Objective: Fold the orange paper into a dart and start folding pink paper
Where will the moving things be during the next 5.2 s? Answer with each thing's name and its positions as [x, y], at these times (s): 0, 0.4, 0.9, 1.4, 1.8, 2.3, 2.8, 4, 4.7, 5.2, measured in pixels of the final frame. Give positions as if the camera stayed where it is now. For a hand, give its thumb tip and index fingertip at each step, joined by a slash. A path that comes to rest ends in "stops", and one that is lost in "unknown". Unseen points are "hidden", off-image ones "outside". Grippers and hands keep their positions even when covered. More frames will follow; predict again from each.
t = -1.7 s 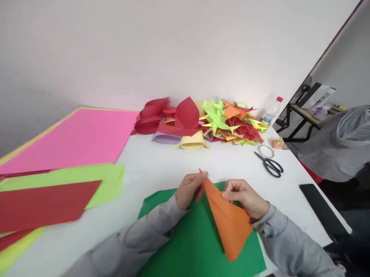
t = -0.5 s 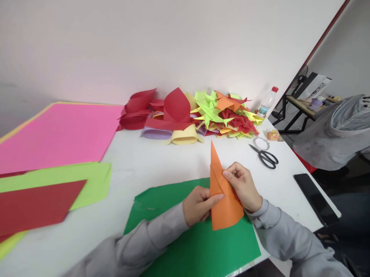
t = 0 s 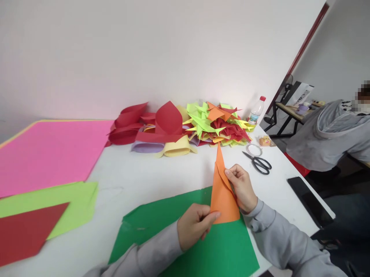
orange folded paper dart: [223, 193] [215, 212] [214, 227] [213, 231] [214, 228] [218, 216] [226, 193] [218, 210] [221, 193] [221, 193]
left hand: [224, 212]/[206, 235] [213, 193]/[206, 209] [212, 194]/[211, 205] [204, 187]/[194, 207] [203, 187]/[194, 210] [212, 195]/[198, 222] [219, 213]/[199, 233] [217, 204]/[206, 226] [212, 199]/[200, 202] [219, 208]/[206, 210]
right hand: [225, 169]/[229, 177] [214, 183]/[220, 188] [209, 190]/[214, 201] [207, 196]/[214, 205] [207, 194]/[213, 205] [213, 183]/[214, 192] [224, 167]/[225, 178] [215, 180]/[219, 192] [225, 167]/[229, 182] [224, 170]/[226, 181]

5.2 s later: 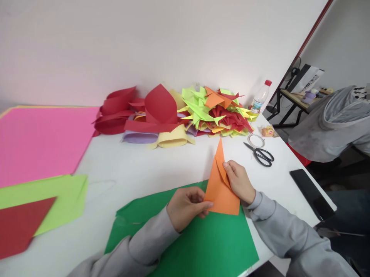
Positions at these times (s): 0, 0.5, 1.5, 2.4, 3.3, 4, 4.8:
orange folded paper dart: [220, 187] [217, 191] [217, 198] [229, 177] [215, 209] [219, 197] [217, 222]
left hand: [218, 203]/[205, 204] [215, 194]/[204, 206] [214, 191]/[204, 204] [216, 206]/[200, 217] [211, 189]/[206, 202] [210, 189]/[201, 203] [210, 193]/[209, 208]
right hand: [223, 162]/[226, 174] [222, 168]/[221, 176] [217, 173]/[219, 183] [230, 156]/[232, 167] [212, 177]/[214, 187] [219, 168]/[221, 178] [208, 187]/[219, 198]

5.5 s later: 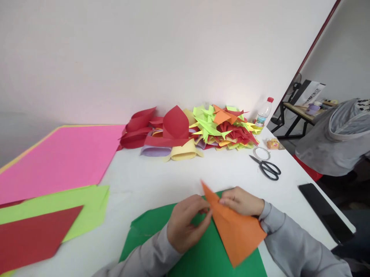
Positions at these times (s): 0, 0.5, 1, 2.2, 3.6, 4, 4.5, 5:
orange folded paper dart: [235, 228] [241, 236] [217, 208] [214, 206] [223, 205] stops
left hand: [211, 210]/[211, 215] [216, 217]/[214, 220] [209, 204]/[211, 202] [208, 210]/[208, 205] [191, 213]/[193, 216] [193, 211]/[191, 215] [189, 211]/[188, 217] [187, 211]/[183, 220]
right hand: [218, 204]/[229, 210] [223, 233]/[223, 214] [217, 210]/[218, 194] [215, 204]/[214, 207] [213, 227]/[210, 216] [213, 220]/[209, 211] [213, 230]/[207, 214] [213, 228]/[208, 215]

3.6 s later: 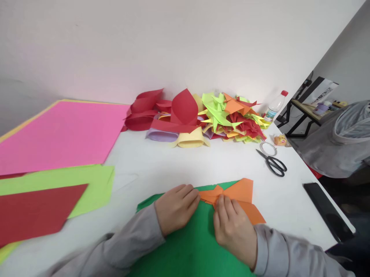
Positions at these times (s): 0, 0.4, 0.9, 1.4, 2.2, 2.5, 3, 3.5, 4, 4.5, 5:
left hand: [198, 201]/[198, 203] [199, 199]/[197, 202] [196, 198]/[193, 204] [194, 199]/[189, 206] [190, 196]/[185, 205] [180, 190]/[178, 199] [187, 194]/[190, 198] [193, 200]/[190, 208] [193, 202]/[189, 211] [193, 201]/[190, 211] [177, 198]/[179, 209]
right hand: [220, 216]/[216, 205] [220, 210]/[216, 200] [220, 218]/[214, 203] [220, 217]/[214, 204] [219, 215]/[214, 205] [218, 214]/[215, 205] [221, 209]/[219, 208] [221, 205]/[220, 208] [222, 216]/[217, 203] [222, 211]/[217, 199] [225, 211]/[219, 202]

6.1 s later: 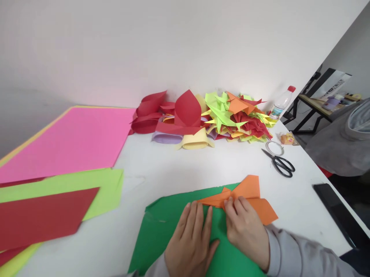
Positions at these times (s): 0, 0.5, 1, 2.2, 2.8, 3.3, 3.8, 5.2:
left hand: [217, 237]/[211, 210] [218, 230]/[216, 205] [219, 229]/[218, 207] [232, 229]/[228, 212] [232, 229]/[231, 209] [230, 227]/[233, 205] [230, 226]/[233, 207] [199, 213]/[196, 213]
right hand: [228, 215]/[223, 205] [227, 215]/[222, 205] [231, 223]/[225, 204] [247, 207]/[241, 196] [276, 214]/[264, 191] [232, 229]/[240, 198] [247, 220]/[258, 191] [223, 219]/[230, 209]

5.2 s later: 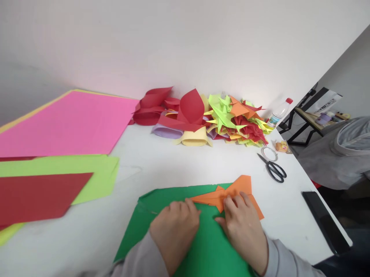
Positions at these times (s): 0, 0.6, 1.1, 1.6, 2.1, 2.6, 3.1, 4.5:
left hand: [192, 208]/[188, 209] [202, 195]/[201, 192] [206, 189]/[205, 184] [205, 193]/[212, 189] [206, 199]/[213, 200] [213, 207]/[215, 207] [214, 204]/[213, 213] [215, 195]/[212, 208]
right hand: [214, 217]/[222, 208] [224, 201]/[224, 199] [221, 203]/[225, 195] [233, 191]/[238, 177] [231, 202]/[226, 199] [223, 208]/[216, 204] [237, 214]/[236, 208] [227, 199]/[227, 184]

